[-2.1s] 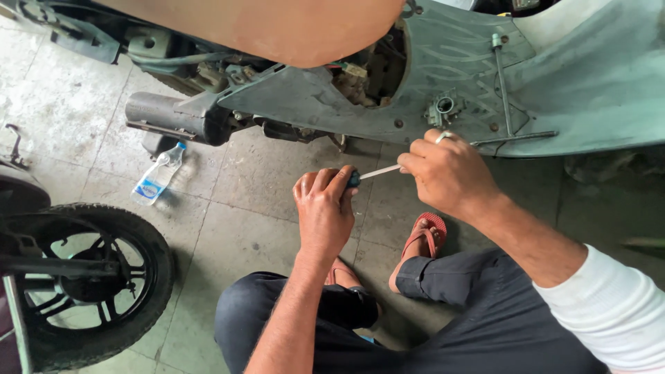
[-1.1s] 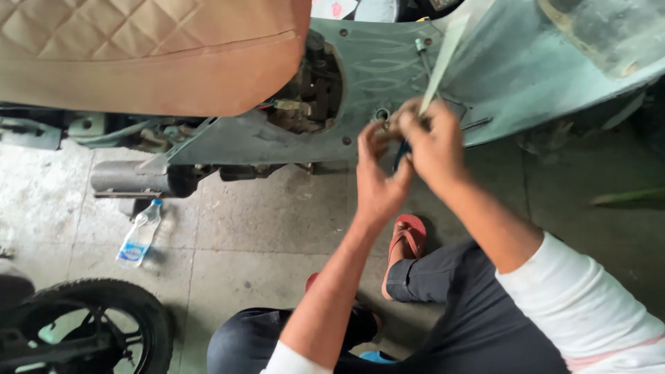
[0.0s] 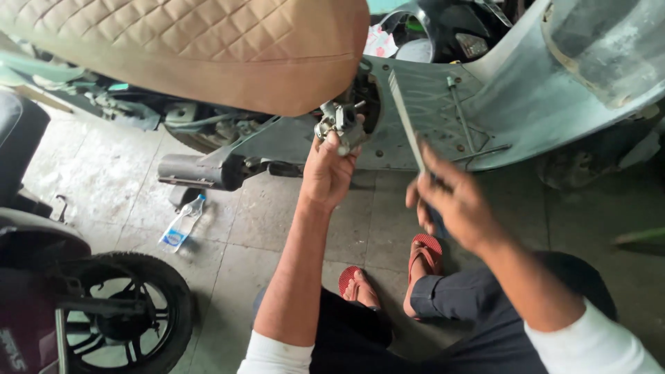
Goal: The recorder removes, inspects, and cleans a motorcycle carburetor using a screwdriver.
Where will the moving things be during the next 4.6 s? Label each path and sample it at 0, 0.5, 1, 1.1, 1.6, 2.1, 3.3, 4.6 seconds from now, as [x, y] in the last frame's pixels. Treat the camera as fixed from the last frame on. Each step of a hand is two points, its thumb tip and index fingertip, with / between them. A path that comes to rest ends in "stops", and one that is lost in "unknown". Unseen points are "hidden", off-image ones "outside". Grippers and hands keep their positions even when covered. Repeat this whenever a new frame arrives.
blue-handled screwdriver: [422, 168] [360, 202] [360, 203] [360, 204] [363, 204] [363, 205] [381, 206] [388, 206]
grey metal carburetor: [341, 126] [319, 122] [325, 124] [327, 125] [326, 125] [328, 128] [339, 128] [354, 138]
left hand: [335, 135]/[339, 110] [301, 117]/[305, 96] [306, 117]/[316, 95] [307, 118]/[318, 96] [302, 119]/[315, 98] [304, 119]/[319, 98] [344, 126]/[336, 107] [364, 134]/[352, 119]
right hand: [423, 175]/[418, 137] [370, 230]/[362, 199] [370, 228]/[363, 198] [370, 229]/[363, 199] [373, 229]/[364, 199] [374, 228]/[365, 200] [386, 209]/[375, 218] [378, 213]/[390, 209]

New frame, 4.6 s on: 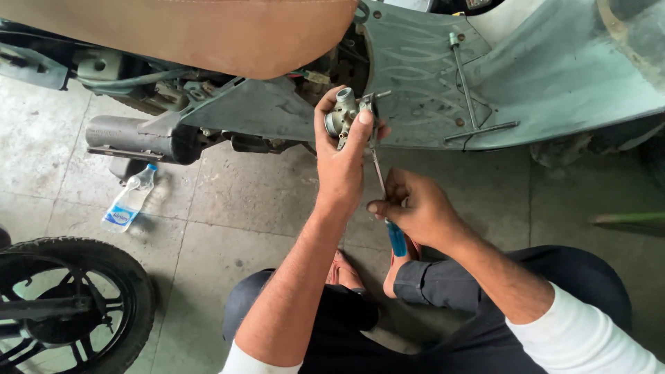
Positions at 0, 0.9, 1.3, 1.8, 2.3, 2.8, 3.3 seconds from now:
blue-handled screwdriver: [387, 201] [395, 197] [390, 200] [385, 202] [413, 162] [422, 167] [424, 167]
grey metal carburetor: [350, 117] [355, 117] [351, 118] [344, 123] [359, 127] stops
left hand: [366, 114]/[347, 90] [369, 117]/[351, 88] [363, 117]/[346, 89] [347, 113]/[342, 96] [366, 125]/[345, 105] [385, 139]/[348, 101] [384, 139]/[343, 101]
right hand: [374, 208]/[388, 203] [385, 198]/[389, 190] [381, 198]/[388, 191] [371, 205]/[391, 201] [384, 155]/[391, 145] [397, 148]/[398, 147] [395, 148]/[395, 146]

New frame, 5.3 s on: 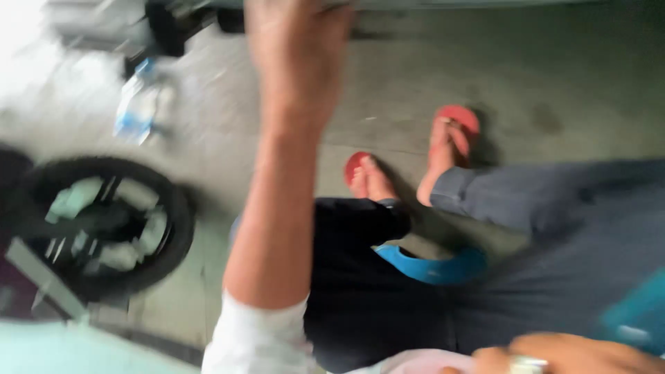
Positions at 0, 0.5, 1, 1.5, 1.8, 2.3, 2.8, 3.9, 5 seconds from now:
blue-handled screwdriver: [629, 322] [451, 131] [456, 49] [453, 66] [451, 76] [459, 91] [453, 75] [412, 99] hidden
grey metal carburetor: hidden outside [304, 29] [275, 42] [273, 42] [272, 28] [267, 29] [305, 12] [362, 11]
left hand: outside/[343, 9] outside [308, 56]/outside [273, 60]/[267, 5] [272, 64]/outside [275, 53]/outside [268, 54]/outside [289, 34]/outside outside
right hand: outside/[452, 370] [418, 146]/[414, 144] [395, 26]/[395, 12] [398, 22]/[402, 5] [414, 39]/[420, 24] [425, 64]/[424, 58] [415, 60]/[416, 54] [389, 123]/[384, 120] unknown

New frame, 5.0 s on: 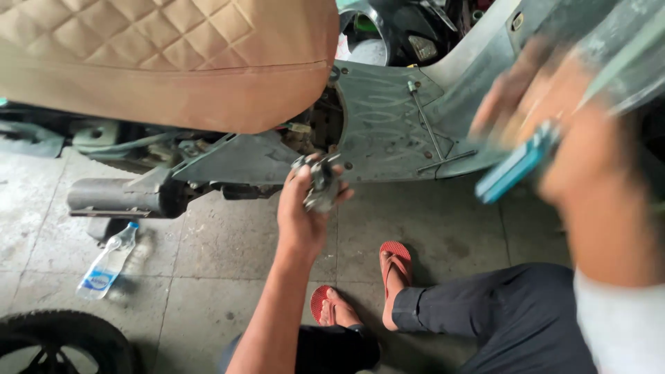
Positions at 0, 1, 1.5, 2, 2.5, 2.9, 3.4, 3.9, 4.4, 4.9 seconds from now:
blue-handled screwdriver: [561, 127] [358, 258] [354, 262] [356, 264] [362, 256] [370, 257] [378, 261] [381, 260] [382, 254] [385, 246]
grey metal carburetor: [320, 182] [303, 182] [305, 182] [308, 185] [315, 182] [347, 187] [355, 190] [361, 192] [363, 190] [364, 186]
left hand: [303, 173]/[316, 158] [270, 166]/[299, 157] [270, 166]/[297, 159] [276, 166]/[302, 161] [287, 163]/[309, 159] [317, 166]/[338, 162] [325, 168]/[345, 165] [330, 172]/[351, 170] [337, 176]/[351, 170] [338, 176]/[350, 169]
right hand: [515, 103]/[515, 111] [378, 281]/[359, 255] [370, 282]/[353, 256] [374, 281]/[352, 257] [367, 276]/[358, 249] [372, 259]/[362, 266] [375, 255]/[365, 261] [374, 256]/[374, 253] [378, 250]/[373, 245] [378, 243]/[375, 241]

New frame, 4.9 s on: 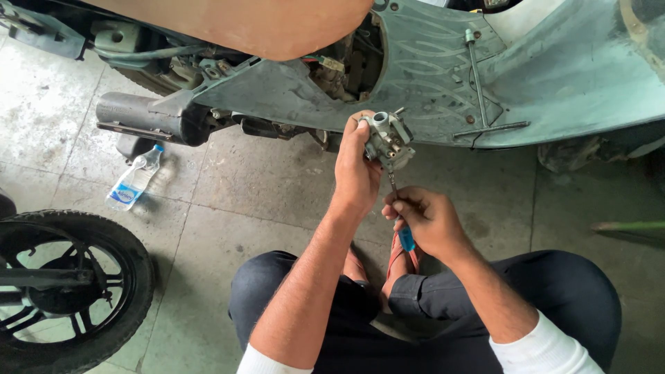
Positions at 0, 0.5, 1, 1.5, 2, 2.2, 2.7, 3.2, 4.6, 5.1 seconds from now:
blue-handled screwdriver: [399, 210] [401, 211] [404, 212] [428, 189] [435, 192] [436, 194] [460, 182] [466, 118] [408, 206] [404, 214]
grey metal carburetor: [389, 140] [388, 139] [387, 138] [386, 140] [394, 140] [397, 141] [374, 136] [357, 153] [329, 128] [332, 136]
left hand: [362, 124]/[376, 118] [363, 126]/[375, 119] [362, 128]/[373, 120] [367, 132]/[372, 121] [387, 137]/[383, 124] [391, 138]/[385, 127] [357, 128]/[360, 117] [332, 130]/[351, 126] [294, 99]/[335, 100] [295, 106]/[336, 97]
right hand: [393, 206]/[390, 202] [394, 204]/[396, 201] [392, 204]/[401, 202] [401, 174]/[406, 167] [411, 167]/[418, 161] [414, 167]/[419, 160] [435, 156]/[441, 155] [448, 119]/[454, 118] [413, 240]/[400, 197] [410, 231]/[397, 195]

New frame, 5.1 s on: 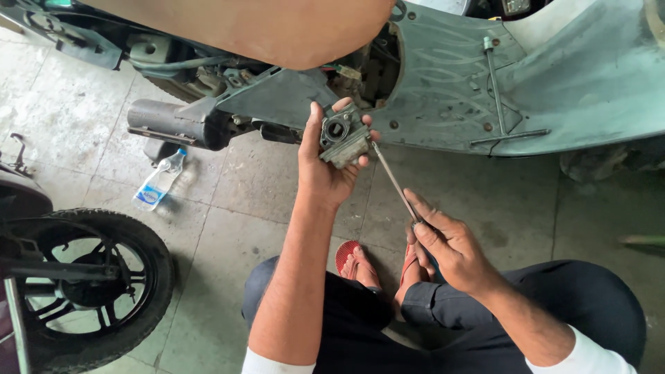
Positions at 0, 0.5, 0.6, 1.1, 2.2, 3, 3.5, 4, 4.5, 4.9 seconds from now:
blue-handled screwdriver: [412, 213] [411, 212] [412, 212] [416, 206] [422, 214] [422, 210] [421, 217] [433, 217] [455, 217] [458, 222]
grey metal carburetor: [344, 136] [348, 136] [349, 136] [359, 133] [396, 149] [394, 161] [407, 163] [407, 164] [409, 168] [419, 177]
left hand: [310, 107]/[348, 100] [315, 108]/[354, 102] [316, 107]/[355, 101] [327, 104]/[362, 94] [377, 121]/[400, 111] [363, 125]/[401, 135] [380, 126]/[416, 140] [379, 128]/[415, 141] [389, 136]/[417, 145] [403, 145]/[425, 156]
right hand: [419, 230]/[406, 195] [420, 229]/[405, 194] [421, 228]/[405, 192] [417, 227]/[413, 187] [422, 200]/[406, 204] [418, 207]/[417, 205] [417, 208]/[418, 197] [423, 207]/[431, 202] [444, 184]/[437, 186] [442, 190]/[438, 188]

